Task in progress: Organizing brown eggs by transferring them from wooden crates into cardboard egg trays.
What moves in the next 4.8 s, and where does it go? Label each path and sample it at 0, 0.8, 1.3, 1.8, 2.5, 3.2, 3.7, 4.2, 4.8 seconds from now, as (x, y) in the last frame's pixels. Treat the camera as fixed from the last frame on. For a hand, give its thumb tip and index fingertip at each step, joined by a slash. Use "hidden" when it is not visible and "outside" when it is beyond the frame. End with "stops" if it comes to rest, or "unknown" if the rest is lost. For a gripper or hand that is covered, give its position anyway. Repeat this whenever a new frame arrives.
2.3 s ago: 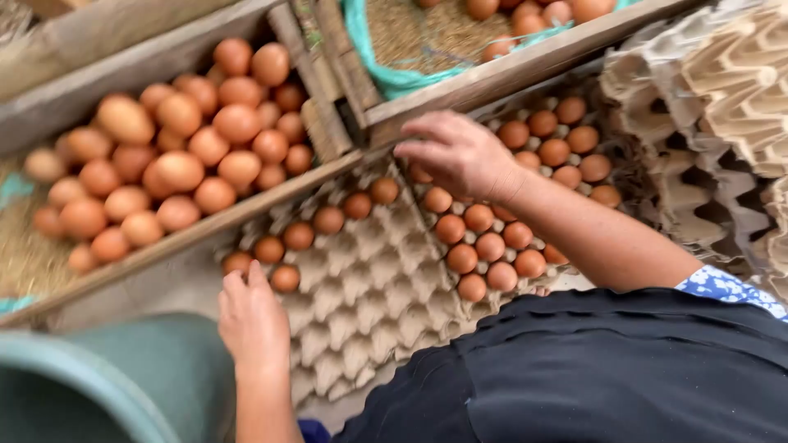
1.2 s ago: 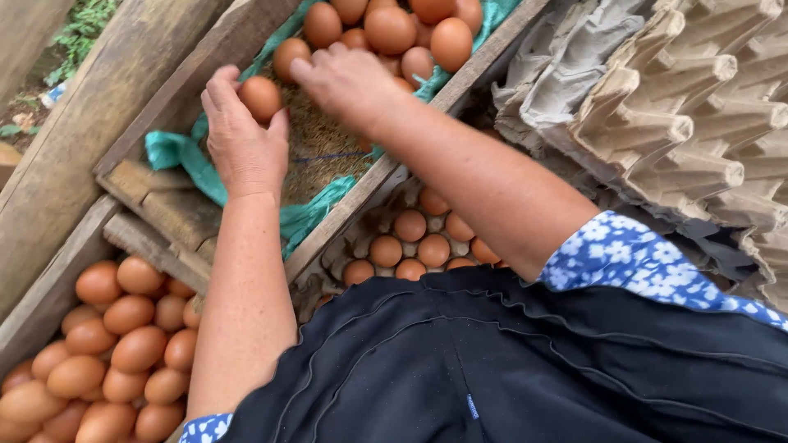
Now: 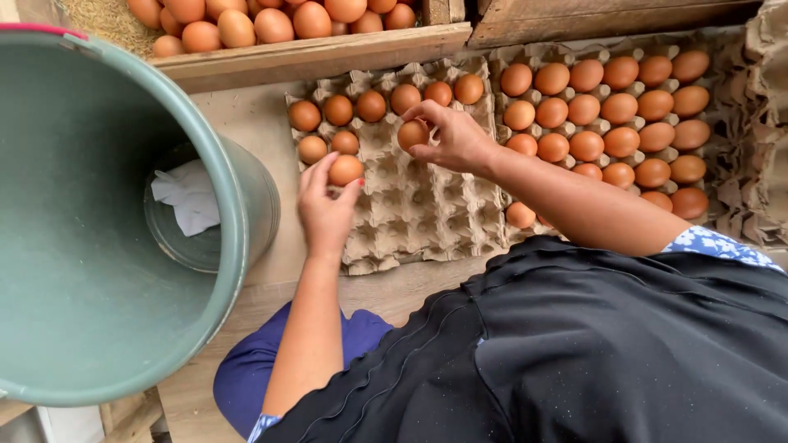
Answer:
brown egg: (345, 171) hidden hidden hidden hidden (385, 139) stops
brown egg: hidden hidden hidden outside (434, 109) (450, 132) stops
brown egg: hidden hidden hidden hidden (555, 82) (475, 128) (483, 122) stops
left hand: (360, 181)/(334, 152) (502, 49)/(504, 27) outside outside (459, 121)/(427, 71) (450, 154)/(458, 120) outside outside outside
right hand: (410, 152)/(405, 117) outside outside outside (580, 82)/(565, 52) (488, 135)/(482, 111) outside outside outside

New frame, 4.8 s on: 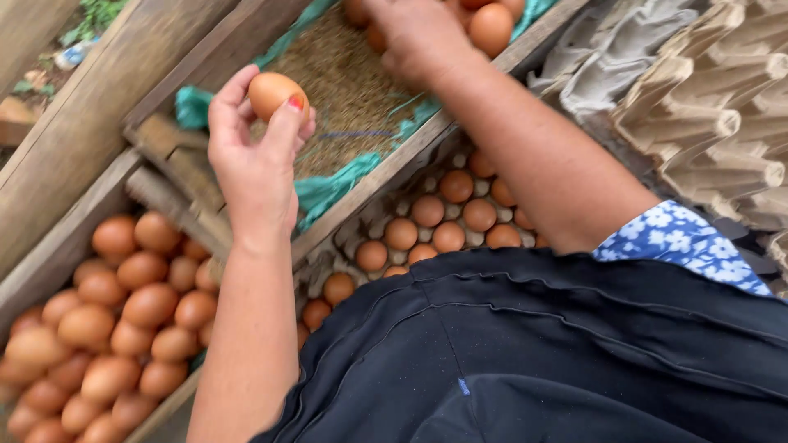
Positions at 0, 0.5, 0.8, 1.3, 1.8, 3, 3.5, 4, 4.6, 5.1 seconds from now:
brown egg: (277, 98) outside outside outside (277, 440) hidden hidden hidden outside outside
brown egg: hidden hidden (333, 386) (299, 426) hidden hidden hidden hidden (289, 431) (289, 431)
brown egg: hidden hidden hidden hidden hidden (425, 77) (413, 75) (259, 320) outside (305, 430)
brown egg: hidden hidden hidden hidden hidden hidden hidden (326, 269) outside (319, 436)
left hand: (290, 104)/(255, 75) outside outside outside outside (407, 92)/(393, 72) (428, 89)/(400, 70) (295, 317)/(231, 300) outside (326, 426)/(297, 422)

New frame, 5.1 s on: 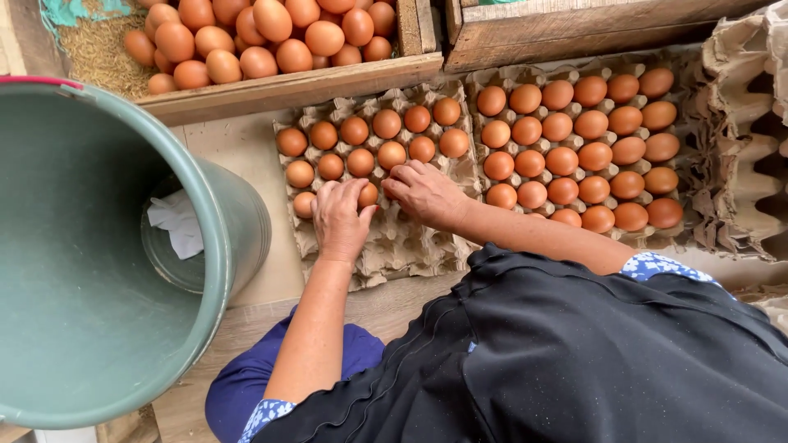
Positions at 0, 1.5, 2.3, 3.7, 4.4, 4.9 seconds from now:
brown egg: outside outside outside (435, 170) hidden hidden
left hand: (374, 210)/(366, 181) outside outside (452, 172)/(453, 158) outside outside
right hand: (398, 195)/(388, 182) outside outside (472, 174)/(464, 161) outside outside

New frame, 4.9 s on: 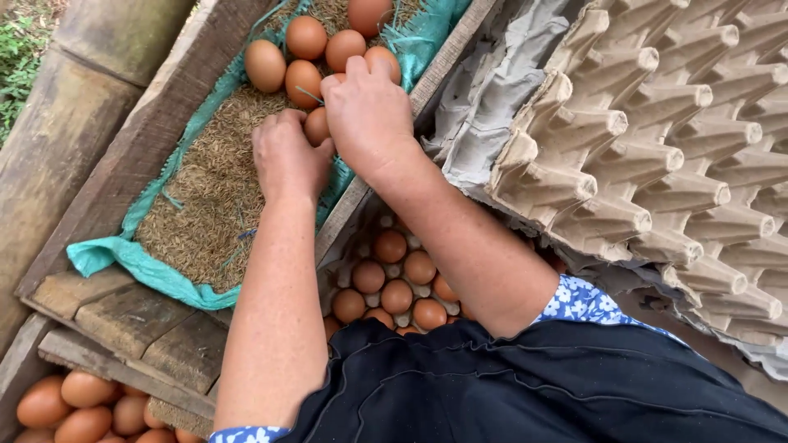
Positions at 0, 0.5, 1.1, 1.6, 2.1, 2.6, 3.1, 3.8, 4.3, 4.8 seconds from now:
brown egg: (318, 126) (145, 388) outside outside outside outside outside stops
brown egg: (297, 179) (241, 306) outside outside outside outside stops
brown egg: (303, 82) (303, 82) hidden hidden hidden hidden hidden (301, 75) (298, 94) (167, 209)
left hand: (328, 136)/(307, 123) (187, 397)/(94, 404) outside outside outside outside outside (296, 98)/(292, 59) (296, 97)/(284, 99) (180, 247)/(123, 235)
right hand: (340, 97)/(342, 97) (247, 303)/(220, 232) outside outside outside outside (311, 134)/(303, 124) (313, 97)/(320, 100) (311, 114)/(318, 116) (247, 220)/(231, 181)

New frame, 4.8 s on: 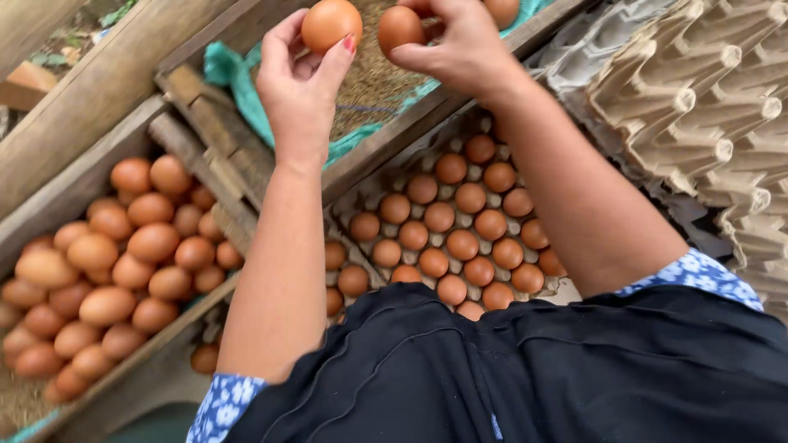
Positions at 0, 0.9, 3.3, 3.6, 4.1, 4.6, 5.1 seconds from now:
brown egg: (331, 26) outside hidden hidden hidden (311, 396) (311, 396)
brown egg: (400, 31) (333, 379) hidden hidden (331, 376) stops
pale brown egg: hidden hidden outside (294, 260) (305, 428) (343, 410) (353, 387)
brown egg: hidden hidden hidden hidden (373, 350) (382, 344) (386, 339)
left hand: (348, 41)/(309, 15) outside (332, 97)/(304, 72) (321, 275)/(239, 238) (285, 439)/(289, 407) (330, 421)/(325, 390) (371, 389)/(341, 374)
right hand: (395, 52)/(394, 16) (330, 397)/(319, 362) (372, 22)/outside (311, 292)/(254, 236) (344, 338)/(340, 350) (387, 377)/(368, 333) (397, 361)/(373, 341)

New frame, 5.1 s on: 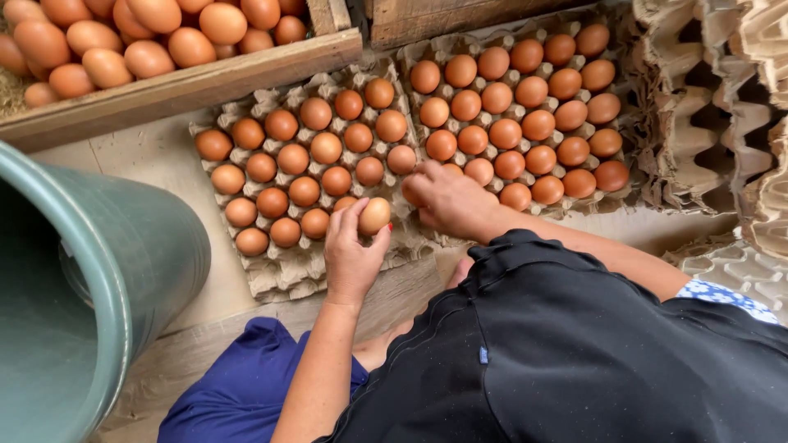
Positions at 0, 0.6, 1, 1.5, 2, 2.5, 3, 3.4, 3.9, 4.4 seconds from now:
pale brown egg: (373, 215) (382, 210) (388, 206) hidden hidden hidden hidden hidden (382, 200) (382, 200)
brown egg: hidden outside outside outside outside outside outside outside (222, 263) (208, 301)
brown egg: hidden hidden outside outside outside outside outside outside (353, 186) (294, 279)
left hand: (387, 227)/(366, 199) (394, 203)/(394, 203) (407, 179)/(401, 157) (470, 3)/outside outside outside outside outside (247, 267)/(217, 243) (224, 291)/(209, 277)
right hand: (421, 210)/(407, 182) (420, 206)/(409, 199) outside outside outside outside outside outside (361, 187)/(342, 158) (300, 293)/(285, 261)

